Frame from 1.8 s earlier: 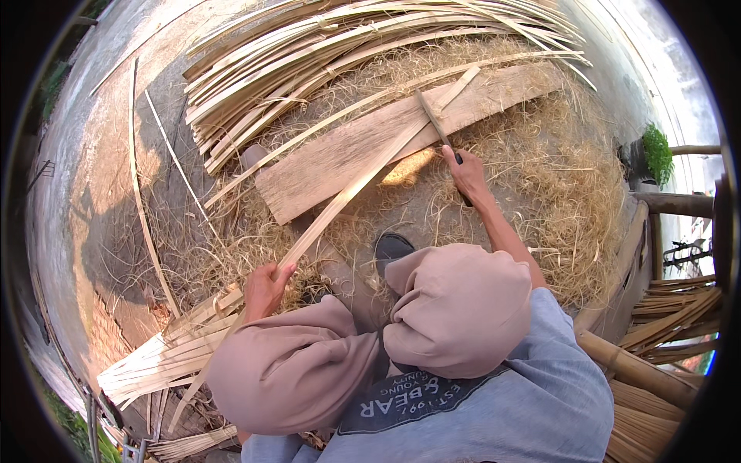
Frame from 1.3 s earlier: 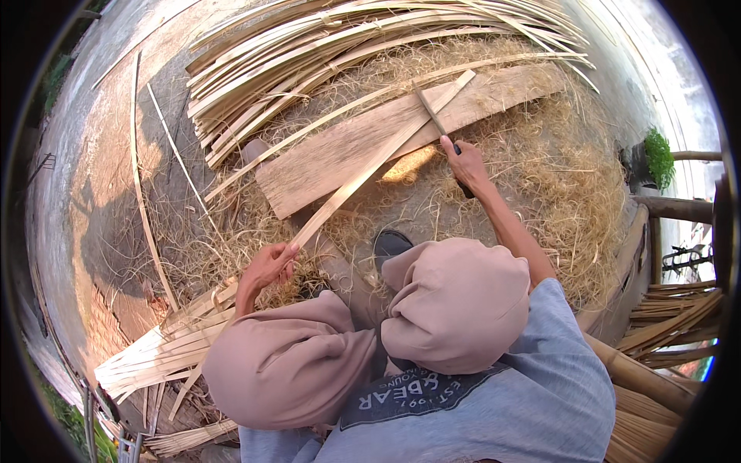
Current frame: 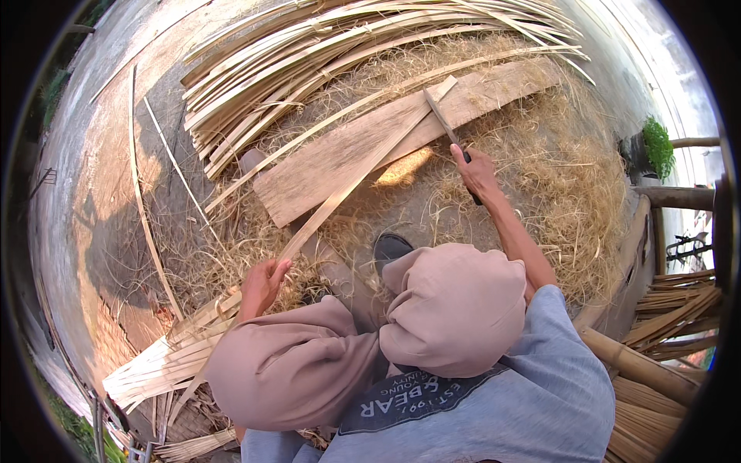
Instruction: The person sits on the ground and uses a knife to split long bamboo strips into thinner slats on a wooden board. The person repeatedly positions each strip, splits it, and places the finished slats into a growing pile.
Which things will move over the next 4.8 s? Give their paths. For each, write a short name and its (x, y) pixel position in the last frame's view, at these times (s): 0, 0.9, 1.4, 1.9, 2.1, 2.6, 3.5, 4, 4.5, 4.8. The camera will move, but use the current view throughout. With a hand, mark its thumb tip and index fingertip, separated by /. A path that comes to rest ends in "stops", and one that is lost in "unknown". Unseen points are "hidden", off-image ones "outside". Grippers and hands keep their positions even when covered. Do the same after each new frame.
knife with black handle: (452, 137) (441, 128) (361, 215) (378, 179) (503, 118) (475, 114) (439, 134) (446, 130) (465, 124) (450, 140)
wide bamboo strip: (296, 243) (294, 261) (311, 228) (310, 228) (315, 224) (319, 228) (317, 236) (306, 246) (311, 243) (304, 242)
left hand: (287, 263)/(279, 280) (276, 293)/(268, 297) (319, 225)/(313, 214) (313, 221)/(312, 220) (315, 223)/(314, 217) (321, 230)/(317, 220) (323, 234)/(313, 244) (318, 238)/(307, 248) (317, 242)/(306, 254) (314, 240)/(302, 260)
right hand: (446, 155)/(461, 173) (448, 139)/(463, 155) (387, 223)/(407, 221) (409, 188)/(428, 189) (491, 121)/(493, 146) (471, 118)/(484, 142) (444, 149)/(459, 170) (450, 142)/(465, 161) (461, 130)/(471, 154) (444, 152)/(457, 167)

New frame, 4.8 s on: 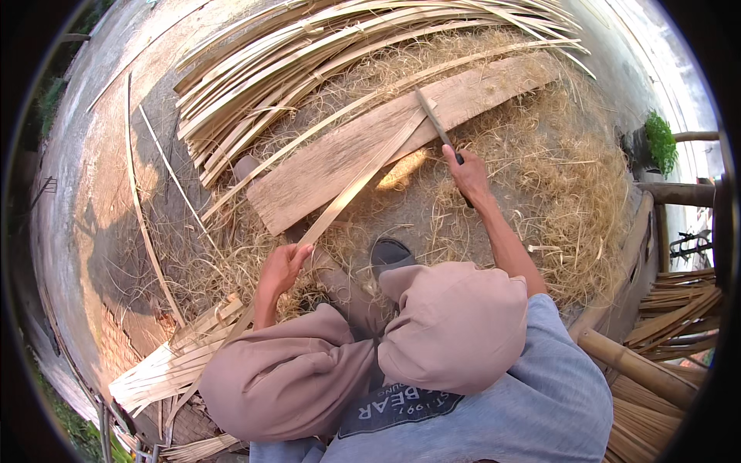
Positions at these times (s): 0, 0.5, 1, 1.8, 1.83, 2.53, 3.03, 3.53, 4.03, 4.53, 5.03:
knife with black handle: (446, 140) (415, 149) (439, 135) (477, 114) (486, 108) (478, 110) (487, 118) (477, 125) (410, 153) (393, 171) (423, 136)
wide bamboo strip: (301, 248) (305, 241) (291, 253) (305, 243) (305, 246) (318, 233) (326, 225) (342, 179) (338, 207) (310, 241) (299, 257)
left hand: (310, 246)/(299, 266) (316, 237)/(305, 255) (274, 277)/(270, 289) (294, 270)/(287, 270) (292, 273)/(286, 271) (320, 233)/(316, 223) (318, 231)/(319, 228) (355, 174)/(340, 184) (338, 204)/(332, 214) (297, 252)/(298, 261) (282, 270)/(285, 281)
right hand: (440, 153)/(454, 168) (434, 162)/(453, 174) (437, 144)/(455, 164) (464, 124)/(477, 146) (479, 111)/(490, 136) (476, 116)/(484, 140) (484, 125)/(492, 151) (478, 127)/(460, 146) (417, 172)/(434, 190) (415, 187)/(435, 193) (430, 160)/(450, 172)

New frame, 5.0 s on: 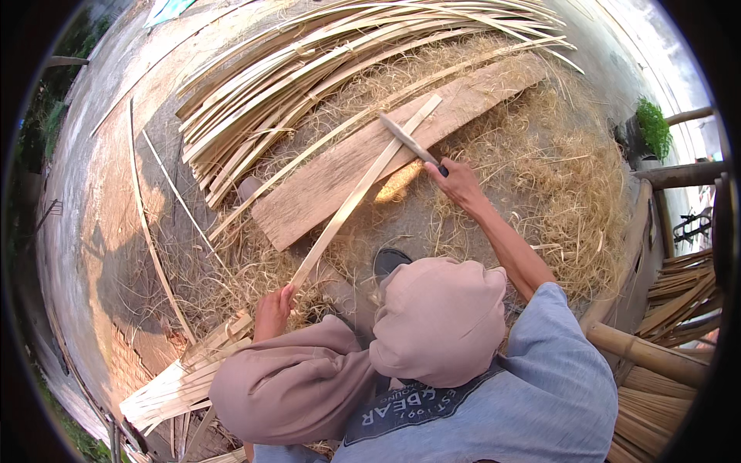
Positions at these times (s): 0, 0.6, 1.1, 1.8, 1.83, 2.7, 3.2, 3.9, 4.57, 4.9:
knife with black handle: (417, 148) (463, 140) (444, 151) (444, 151) (444, 151) (444, 151) (444, 151) (463, 139) (455, 136) (468, 129)
wide bamboo strip: (303, 272) (268, 291) (221, 345) (239, 348) (239, 347) (232, 357) (202, 372) (202, 372) hidden hidden
narrow bamboo strip: (347, 122) (347, 122) (347, 122) (347, 122) (347, 122) (347, 122) (347, 122) (347, 122) (368, 57) (370, 43)
left hand: (287, 285)/(291, 296) (251, 305)/(254, 316) (153, 345)/(166, 345) (231, 347)/(246, 338) (233, 347)/(245, 337) (269, 338)/(290, 332) (228, 357)/(235, 353) (195, 208)/(198, 200) (214, 150)/(207, 162) (231, 140)/(224, 156)
right hand: (426, 170)/(446, 181) (468, 133)/(487, 150) (326, 255)/(329, 234) (327, 275)/(334, 253) (327, 275)/(333, 253) (335, 277)/(339, 261) (315, 256)/(334, 261) (464, 169)/(475, 163) (455, 170)/(468, 168) (471, 148)/(470, 159)

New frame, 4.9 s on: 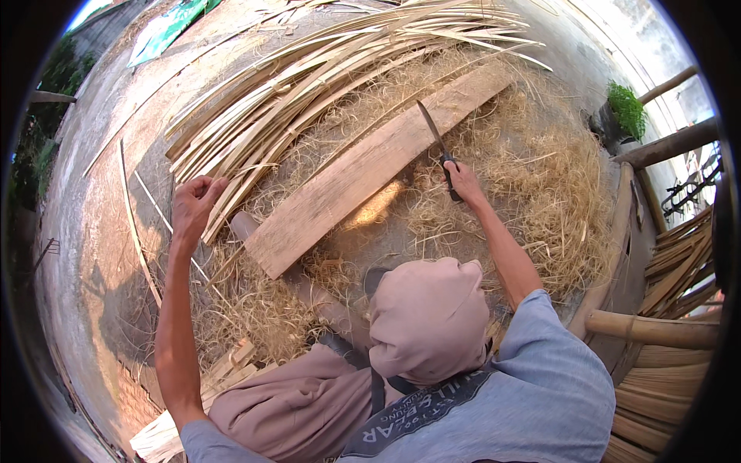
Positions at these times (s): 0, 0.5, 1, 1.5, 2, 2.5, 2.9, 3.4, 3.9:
knife with black handle: (441, 146) (406, 163) (349, 248) (385, 175) (437, 150) (395, 173) (350, 219) (375, 184) (434, 141)
narrow bamboo strip: (342, 76) (371, 158) (378, 167) (362, 189) (356, 209) (348, 217) (363, 179) (353, 202) (346, 202)
left hand: (223, 179)/(218, 194) (299, 290)/(302, 296) (298, 296)/(300, 317) (273, 343)/(274, 362) (237, 384)/(242, 398) (234, 413)/(240, 421) (285, 299)/(281, 290) (258, 339)/(259, 344) (237, 375)/(238, 379)
right hand: (447, 164)/(448, 174) (428, 187)/(438, 173) (375, 262)/(391, 255) (400, 196)/(417, 199) (438, 166)/(452, 176) (417, 190)/(436, 191) (370, 239)/(387, 239) (402, 199)/(420, 199) (429, 156)/(446, 164)

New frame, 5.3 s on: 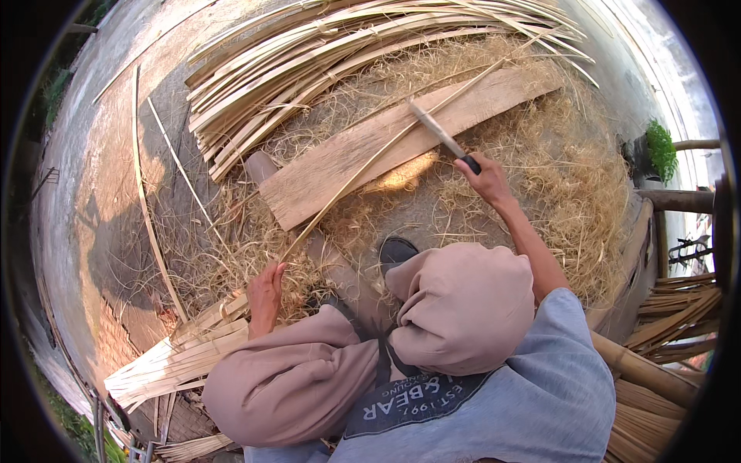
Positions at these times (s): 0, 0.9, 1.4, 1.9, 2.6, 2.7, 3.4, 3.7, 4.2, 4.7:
knife with black handle: (448, 140) (358, 227) (448, 135) (497, 127) (488, 140) (446, 165) (375, 203) (398, 163) (394, 171) (377, 201)
narrow bamboo strip: (386, 147) (394, 148) (390, 151) (379, 165) (388, 146) (403, 129) (407, 131) (413, 118) (412, 126) (418, 124)
left hand: (284, 266)/(277, 278) (299, 246)/(294, 260) (272, 281)/(268, 296) (231, 322)/(231, 337) (275, 268)/(271, 278) (296, 244)/(288, 244) (412, 128)/(407, 123) (430, 108)/(428, 108) (431, 111)/(432, 111) (432, 116)/(437, 111)
right hand: (456, 164)/(472, 173) (390, 231)/(402, 222) (447, 169)/(461, 174) (493, 139)/(502, 152) (482, 149)/(483, 159) (445, 186)/(445, 185) (390, 230)/(385, 231) (396, 201)/(399, 194) (396, 212)/(396, 203) (384, 238)/(383, 223)

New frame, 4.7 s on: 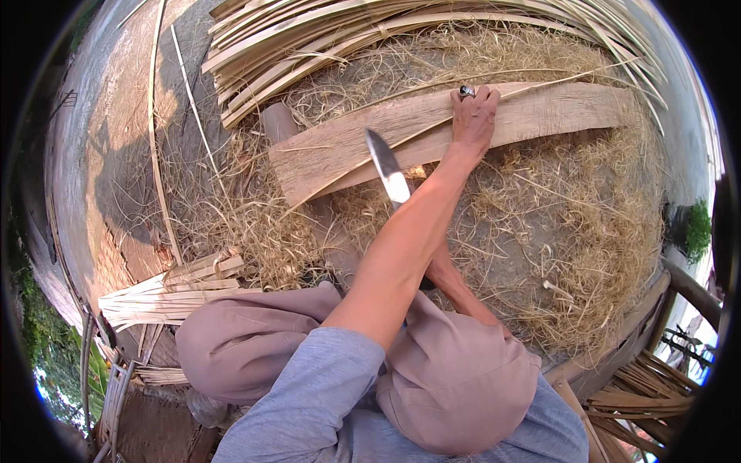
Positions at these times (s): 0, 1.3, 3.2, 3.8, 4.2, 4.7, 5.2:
knife with black handle: (397, 191) (378, 200) (382, 207) (365, 217) (349, 228) (390, 181) (449, 158)
left hand: (485, 108)/(492, 104) (493, 103)/(487, 101) (477, 152)/(479, 88) (478, 153)/(478, 89) (493, 127)/(476, 86) (481, 99)/(473, 102) (507, 151)/(501, 89)
right hand: (394, 236)/(398, 216) (389, 223)/(396, 213) (395, 230)/(401, 215) (380, 243)/(386, 223) (370, 261)/(367, 242) (405, 227)/(402, 226) (428, 211)/(429, 207)

